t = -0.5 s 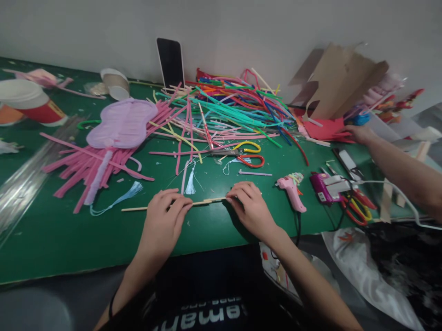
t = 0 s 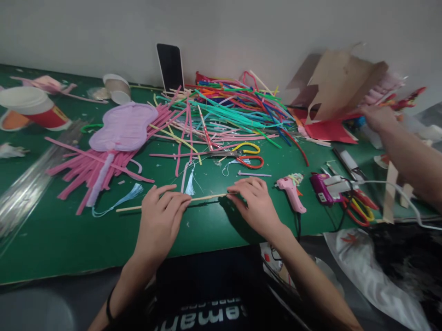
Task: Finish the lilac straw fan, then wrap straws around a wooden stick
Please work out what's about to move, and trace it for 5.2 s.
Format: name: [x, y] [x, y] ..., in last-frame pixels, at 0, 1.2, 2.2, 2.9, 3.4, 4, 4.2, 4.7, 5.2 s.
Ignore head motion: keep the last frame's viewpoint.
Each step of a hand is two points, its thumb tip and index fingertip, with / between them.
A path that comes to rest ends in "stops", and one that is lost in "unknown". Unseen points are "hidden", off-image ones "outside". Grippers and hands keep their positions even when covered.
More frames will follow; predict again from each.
pink hot glue gun: [291, 190] [291, 190] [291, 190] [291, 190] [290, 188] [305, 182] [272, 186] [236, 192] [234, 192]
right hand: [231, 195]/[228, 191] [231, 199]/[231, 199] [229, 202]/[227, 199] [228, 203]/[227, 199] [287, 196]/[302, 189] [302, 192]/[292, 190] [270, 200]/[261, 199] [236, 207]/[238, 212] [235, 206]/[237, 210]

